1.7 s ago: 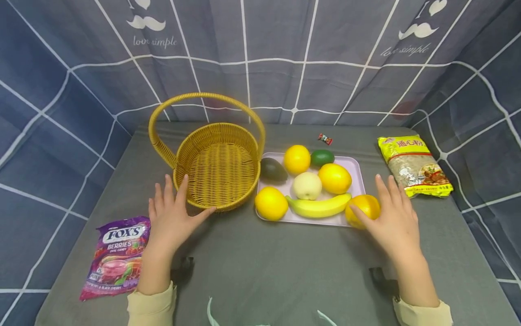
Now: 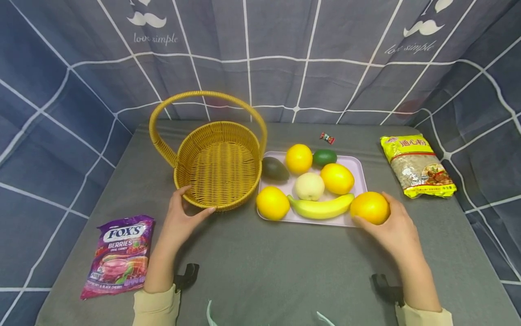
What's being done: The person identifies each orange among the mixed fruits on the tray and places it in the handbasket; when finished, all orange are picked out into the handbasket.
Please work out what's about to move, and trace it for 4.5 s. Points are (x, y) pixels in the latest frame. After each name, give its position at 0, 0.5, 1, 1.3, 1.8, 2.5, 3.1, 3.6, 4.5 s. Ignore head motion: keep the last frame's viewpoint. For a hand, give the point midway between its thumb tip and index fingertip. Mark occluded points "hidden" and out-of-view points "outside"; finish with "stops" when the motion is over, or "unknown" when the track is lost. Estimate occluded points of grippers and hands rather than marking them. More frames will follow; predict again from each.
orange: (370, 208) (366, 198) (342, 180) (320, 174) (276, 174) (236, 175) (223, 181) (218, 185) (219, 186)
right hand: (372, 205) (371, 193) (346, 176) (321, 171) (273, 171) (230, 172) (217, 180) (212, 184) (213, 187)

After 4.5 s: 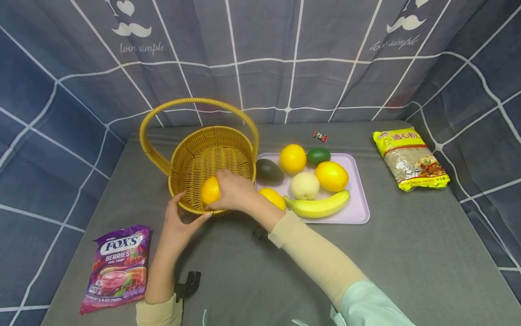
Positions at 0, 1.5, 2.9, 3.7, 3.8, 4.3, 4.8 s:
orange: (274, 199) (274, 199) (274, 199) (274, 199) (274, 199) (274, 199) (261, 213)
right hand: (208, 192) (206, 192) (210, 183) (247, 186) (252, 188) (260, 194) (261, 199)

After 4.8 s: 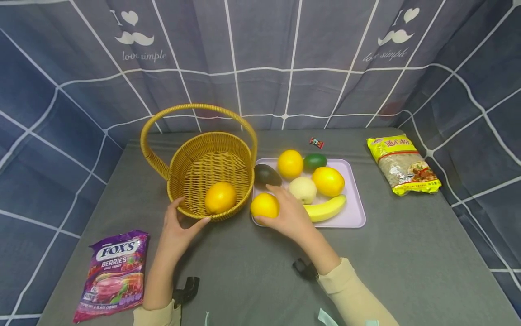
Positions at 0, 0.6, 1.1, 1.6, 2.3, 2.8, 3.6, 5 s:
orange: (265, 208) (263, 208) (262, 208) (263, 204) (257, 195) (236, 192) (201, 179) (204, 169)

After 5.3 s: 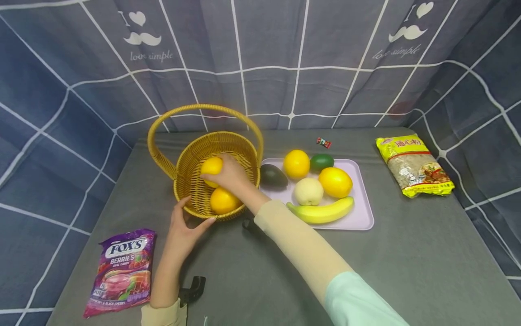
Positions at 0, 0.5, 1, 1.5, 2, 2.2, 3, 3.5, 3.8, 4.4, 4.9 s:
right hand: (207, 166) (208, 168) (208, 167) (207, 162) (216, 162) (227, 166) (315, 166) (347, 173) (346, 178) (339, 180) (339, 180)

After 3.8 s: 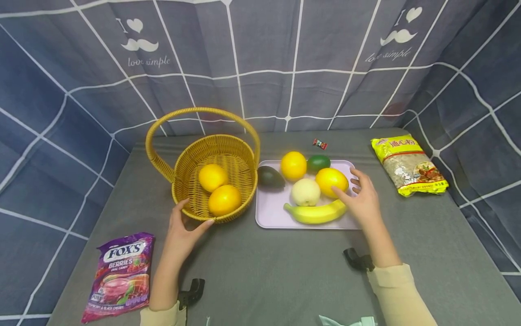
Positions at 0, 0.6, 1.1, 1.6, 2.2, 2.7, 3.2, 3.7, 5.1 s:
orange: (331, 183) (332, 182) (332, 182) (335, 179) (327, 173) (297, 171) (250, 178) (209, 183) (192, 183)
right hand: (343, 179) (335, 180) (335, 181) (339, 178) (330, 171) (299, 171) (251, 176) (209, 181) (188, 183)

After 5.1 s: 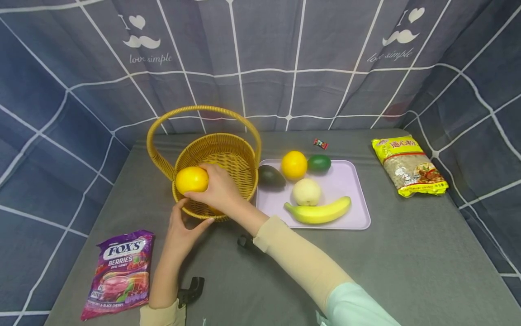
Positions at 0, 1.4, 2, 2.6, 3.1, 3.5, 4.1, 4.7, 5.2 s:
orange: (192, 181) (204, 182) stops
orange: (294, 165) (294, 165) (294, 165) (294, 165) (293, 164) (292, 163) (292, 163) (295, 160) (295, 151)
right hand: (188, 181) (222, 169) (264, 160) (293, 152) (295, 158) (292, 160) (292, 162) (296, 159) (297, 149)

